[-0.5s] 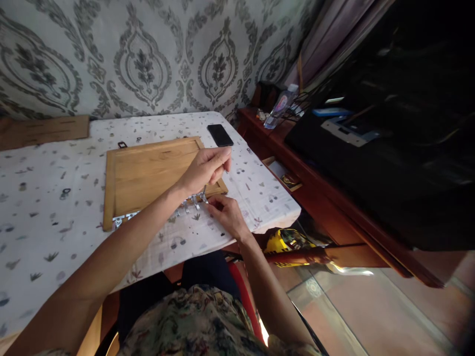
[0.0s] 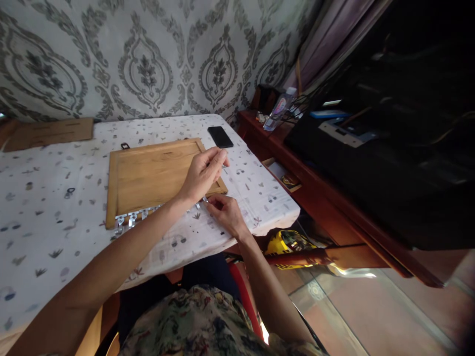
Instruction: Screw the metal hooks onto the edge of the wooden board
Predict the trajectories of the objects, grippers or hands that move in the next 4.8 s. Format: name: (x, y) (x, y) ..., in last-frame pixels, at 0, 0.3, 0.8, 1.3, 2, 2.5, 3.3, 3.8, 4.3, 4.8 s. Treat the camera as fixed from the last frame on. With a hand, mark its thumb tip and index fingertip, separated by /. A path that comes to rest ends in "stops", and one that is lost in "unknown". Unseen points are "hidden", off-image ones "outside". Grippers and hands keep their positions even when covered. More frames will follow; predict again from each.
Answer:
small yellow-handled screwdriver: (205, 188) (204, 184) (203, 187) (205, 183) (203, 187) (204, 180) (202, 180) (200, 181) (207, 184) (202, 178)
left hand: (232, 148)/(225, 167) (233, 144)/(223, 163) (228, 148)/(217, 165) (229, 147)/(219, 166) (226, 151)/(216, 167) (231, 144)/(221, 159) (226, 141)/(217, 161) (213, 144)/(205, 159) (241, 161)/(233, 172) (213, 142)/(207, 155)

